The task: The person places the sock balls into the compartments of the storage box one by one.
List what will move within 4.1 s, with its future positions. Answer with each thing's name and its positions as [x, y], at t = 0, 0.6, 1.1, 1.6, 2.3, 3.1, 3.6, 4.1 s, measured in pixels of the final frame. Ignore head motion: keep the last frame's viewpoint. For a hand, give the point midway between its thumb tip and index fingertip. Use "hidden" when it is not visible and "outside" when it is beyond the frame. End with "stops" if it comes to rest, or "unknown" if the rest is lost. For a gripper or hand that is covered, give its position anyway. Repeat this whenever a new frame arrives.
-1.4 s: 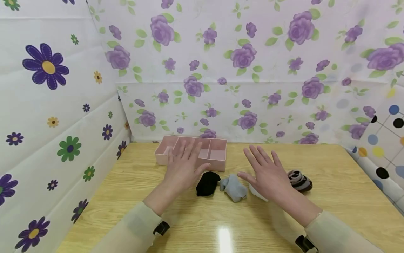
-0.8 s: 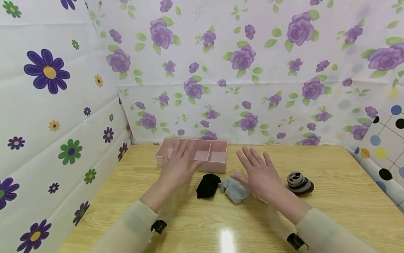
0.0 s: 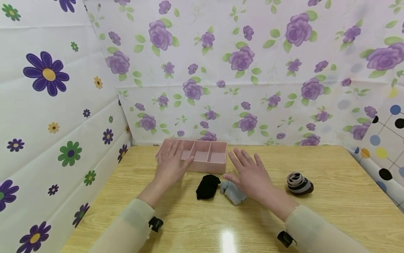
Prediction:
pink four-compartment storage box: [191, 155] [191, 155] [191, 155] [191, 155] [192, 155] [200, 156] [208, 155] [215, 156]
left hand: [186, 148] [183, 147] [179, 144] [174, 146] [172, 146] [179, 149] [182, 147] [187, 147]

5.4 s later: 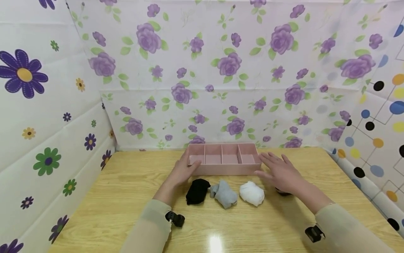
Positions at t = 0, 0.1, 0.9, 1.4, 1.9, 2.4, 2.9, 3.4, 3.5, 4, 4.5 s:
brown and gray striped sock ball: [283, 191] [283, 191] [283, 191] [285, 184] [283, 181] [285, 184] [284, 185] [283, 185] [284, 183] [278, 163] [262, 151]
right hand: [253, 163] [257, 162] [279, 175] [278, 180] [279, 176] [276, 182] [277, 183] [278, 183] [279, 181] [273, 162] [259, 150]

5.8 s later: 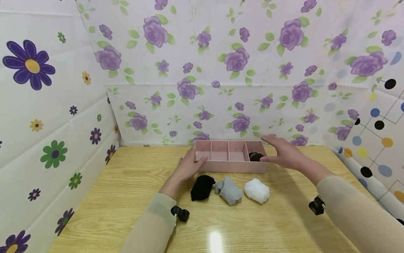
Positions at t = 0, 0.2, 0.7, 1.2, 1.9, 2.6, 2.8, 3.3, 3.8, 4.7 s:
white sock ball: [257, 190] [257, 190] [257, 190] [257, 190] [257, 190] [257, 190] [256, 191] [258, 190] [260, 178] [248, 148]
right hand: [256, 147] [258, 150] [263, 160] [261, 171] [258, 185] [251, 188] [250, 189] [250, 187] [254, 175] [243, 146]

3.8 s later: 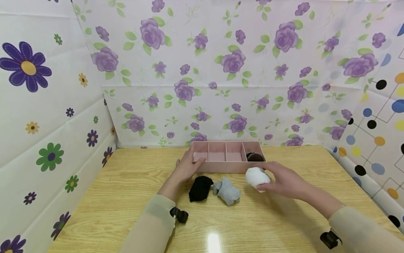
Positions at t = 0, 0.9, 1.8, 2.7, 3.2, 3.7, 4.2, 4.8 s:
white sock ball: [258, 178] [246, 148] [234, 155] stops
right hand: [251, 175] [240, 146] [232, 141] [239, 157] [240, 169] [233, 182] [226, 189] [224, 190]

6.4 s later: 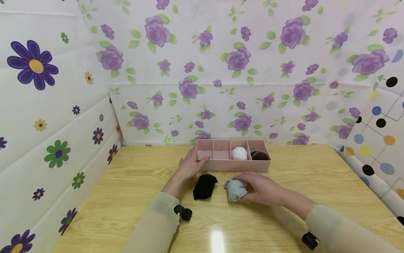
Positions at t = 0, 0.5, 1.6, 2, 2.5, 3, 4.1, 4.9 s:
gray sock ball: [235, 190] [236, 172] [222, 147] [221, 148] [221, 149] [222, 150] [222, 154] [222, 154]
right hand: [233, 187] [233, 170] [219, 146] [218, 146] [220, 146] [220, 147] [228, 145] [253, 147]

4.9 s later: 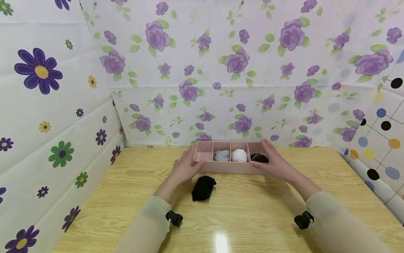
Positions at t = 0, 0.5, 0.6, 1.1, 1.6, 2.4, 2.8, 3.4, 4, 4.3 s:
black sock ball: [203, 188] [203, 188] [203, 188] [203, 188] [203, 188] [203, 189] [202, 191] [202, 173] [203, 149] [204, 147]
left hand: [198, 150] [196, 158] [196, 160] [200, 172] [206, 186] [203, 189] [201, 191] [201, 174] [203, 149] [204, 146]

